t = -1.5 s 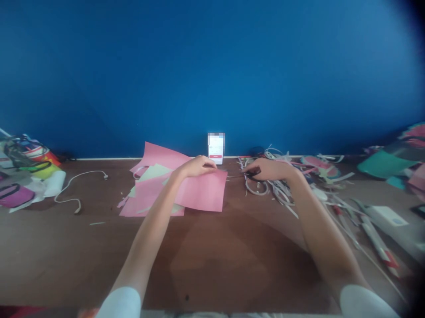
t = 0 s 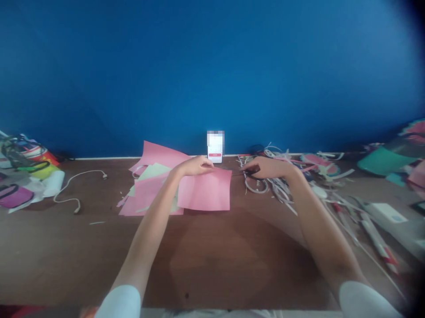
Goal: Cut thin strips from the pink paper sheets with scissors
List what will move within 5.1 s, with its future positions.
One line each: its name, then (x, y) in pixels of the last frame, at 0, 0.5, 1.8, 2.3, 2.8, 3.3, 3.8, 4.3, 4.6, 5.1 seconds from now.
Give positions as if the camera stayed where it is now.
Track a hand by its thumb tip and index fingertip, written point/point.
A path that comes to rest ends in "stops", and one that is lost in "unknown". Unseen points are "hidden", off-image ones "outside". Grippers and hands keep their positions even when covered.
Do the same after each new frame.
right hand: (249, 180)/(240, 175) (247, 180)/(238, 176) (249, 180)/(240, 177) (252, 173)/(245, 167) (247, 180)/(237, 175) stops

